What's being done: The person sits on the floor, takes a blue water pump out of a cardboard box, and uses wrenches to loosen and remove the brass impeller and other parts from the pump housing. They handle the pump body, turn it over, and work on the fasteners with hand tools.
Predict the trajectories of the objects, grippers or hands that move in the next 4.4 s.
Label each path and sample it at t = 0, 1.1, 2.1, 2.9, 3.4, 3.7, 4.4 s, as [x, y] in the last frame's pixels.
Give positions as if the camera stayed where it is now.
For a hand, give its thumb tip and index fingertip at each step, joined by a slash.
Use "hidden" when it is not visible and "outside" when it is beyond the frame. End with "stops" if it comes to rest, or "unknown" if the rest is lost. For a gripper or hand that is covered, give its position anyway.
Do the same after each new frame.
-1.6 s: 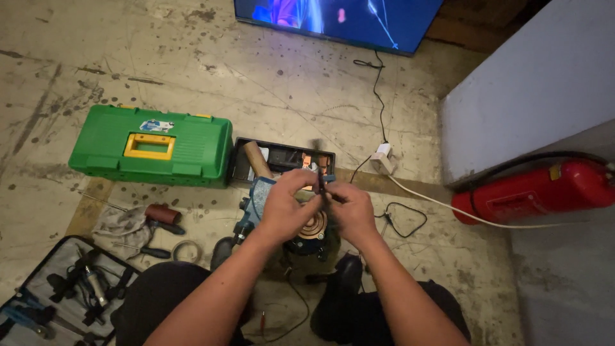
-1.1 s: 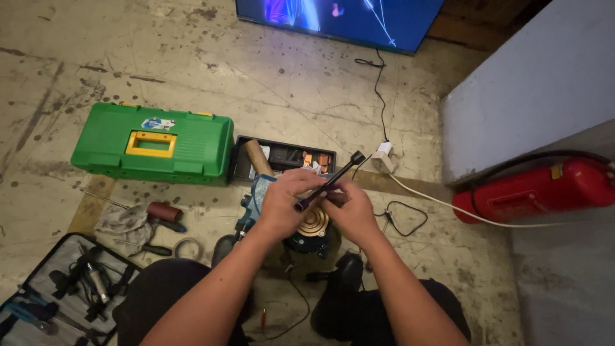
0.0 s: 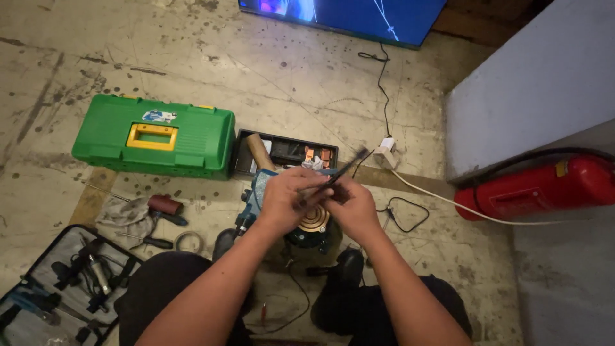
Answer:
black Y-shaped socket wrench: [332, 180] [333, 180] [299, 194] [305, 193] [300, 194] [298, 192] [289, 196]
left hand: [329, 194]/[329, 181] [335, 189]/[324, 183] [289, 208]/[301, 167] [295, 224]/[294, 201] [261, 199]/[272, 178] [258, 219]/[279, 184] [271, 180]/[268, 133]
right hand: [319, 198]/[319, 190] [330, 189]/[327, 194] [294, 203]/[301, 209] [294, 207]/[298, 201] [291, 208]/[299, 206] [295, 206]/[293, 205] [291, 209]/[287, 194]

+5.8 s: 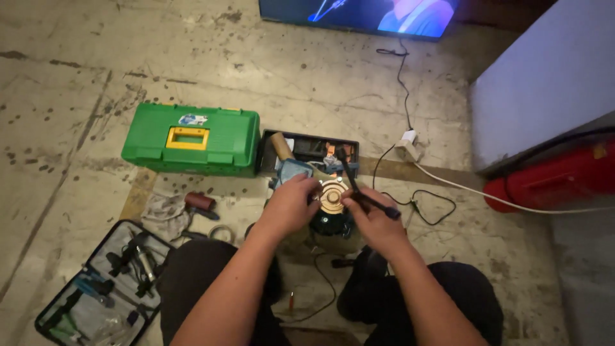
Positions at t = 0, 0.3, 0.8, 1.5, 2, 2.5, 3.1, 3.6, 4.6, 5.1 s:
black Y-shaped socket wrench: [357, 192] [349, 202] [357, 203] [357, 192] [353, 197] [355, 203] [355, 193] [360, 200] [358, 206] [352, 192]
left hand: [318, 204]/[316, 194] [317, 201]/[315, 196] [317, 199]/[314, 197] [320, 200]/[313, 196] [316, 201]/[314, 197] [319, 200]/[309, 196] [323, 201]/[327, 180] [323, 200]/[320, 187] stops
right hand: [342, 202]/[344, 198] [338, 207]/[339, 204] [352, 207]/[346, 200] [338, 211]/[347, 203] [345, 204]/[340, 203] [348, 212]/[350, 205] [341, 214]/[337, 205] [347, 206]/[341, 200] [346, 214]/[350, 203] [353, 208]/[350, 203]

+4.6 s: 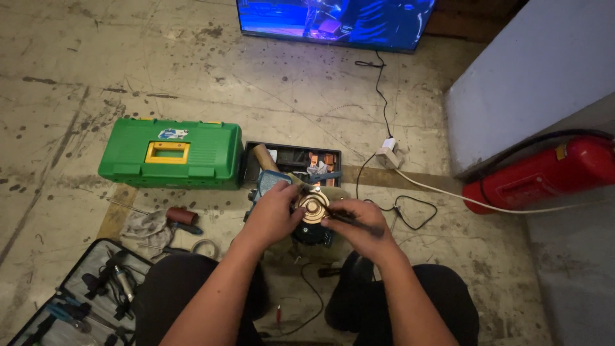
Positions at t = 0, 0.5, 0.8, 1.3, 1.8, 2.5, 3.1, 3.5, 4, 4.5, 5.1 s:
black Y-shaped socket wrench: [336, 213] [331, 200] [332, 200] [346, 181] [331, 178] [330, 178] [321, 176] stops
left hand: [303, 211]/[299, 198] [302, 210]/[301, 194] [307, 219]/[309, 206] [319, 226]/[318, 220] [317, 222]/[313, 215] [305, 209]/[304, 201] stops
right hand: [324, 222]/[329, 211] [331, 216]/[329, 211] [325, 210]/[321, 202] [334, 187]/[330, 181] [323, 187]/[319, 181] [322, 186]/[319, 180] [314, 186]/[312, 181] [315, 185]/[306, 179] [309, 191]/[318, 178] [314, 187]/[316, 181] [308, 194]/[318, 179]

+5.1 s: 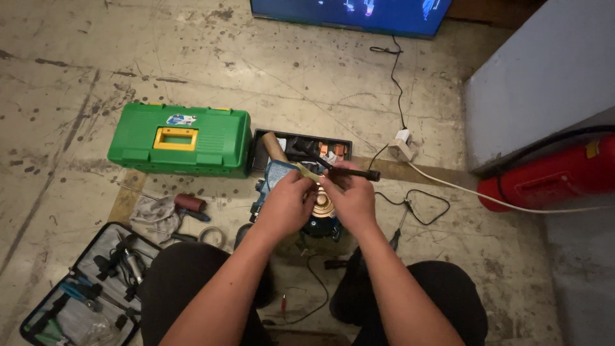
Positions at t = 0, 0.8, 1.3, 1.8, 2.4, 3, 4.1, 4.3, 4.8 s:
left hand: [312, 199]/[314, 191] [313, 200]/[314, 191] [313, 200]/[313, 191] [312, 201]/[313, 190] [307, 202]/[308, 195] [302, 203]/[307, 199] [308, 203]/[300, 199] [303, 204]/[301, 200] [307, 200]/[296, 203]
right hand: [320, 183]/[330, 168] [326, 180]/[323, 177] [328, 174]/[325, 170] [320, 180]/[320, 170] [327, 177]/[323, 170] [319, 182]/[324, 172] [336, 178]/[328, 179] [330, 180]/[326, 174] [320, 183]/[325, 173]

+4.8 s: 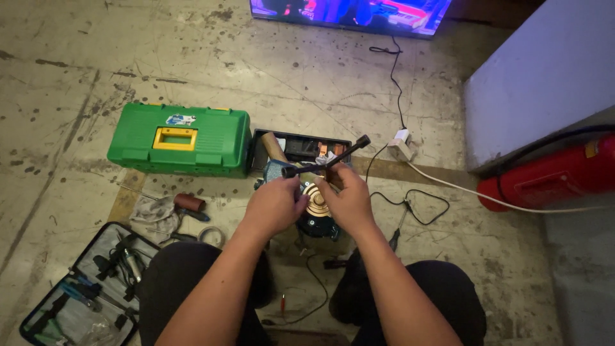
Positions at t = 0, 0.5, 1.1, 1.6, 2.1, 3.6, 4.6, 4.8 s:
black Y-shaped socket wrench: [327, 167] [327, 168] [334, 162] [338, 162] [361, 155] [330, 172] [332, 170] [332, 167]
right hand: [318, 181]/[323, 171] [320, 177]/[328, 172] [329, 174]/[326, 177] [330, 174]/[325, 171] [352, 166]/[345, 158] [325, 184]/[324, 179] [326, 179]/[324, 177] [324, 178]/[326, 177]

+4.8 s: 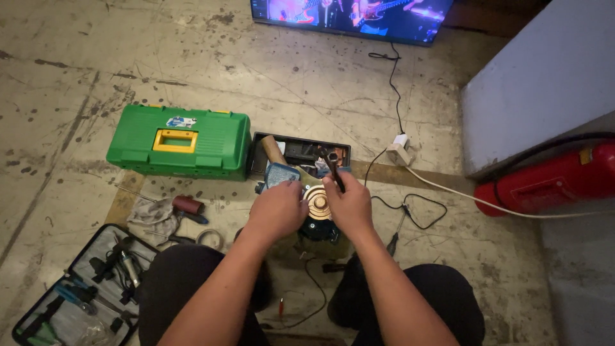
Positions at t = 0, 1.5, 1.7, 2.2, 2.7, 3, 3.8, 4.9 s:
black Y-shaped socket wrench: [333, 171] [346, 188] [349, 183] [336, 185] [336, 183] [332, 185] [326, 186] [326, 188]
left hand: [305, 199]/[295, 200] [310, 178]/[317, 191] [303, 175]/[302, 182] [302, 185]/[296, 188] stops
right hand: [326, 182]/[328, 181] [327, 204]/[343, 208] [325, 215]/[345, 214] [329, 214]/[342, 214] [327, 214]/[340, 213] [331, 214]/[340, 214] [330, 215]/[335, 213] [333, 215]/[334, 213]

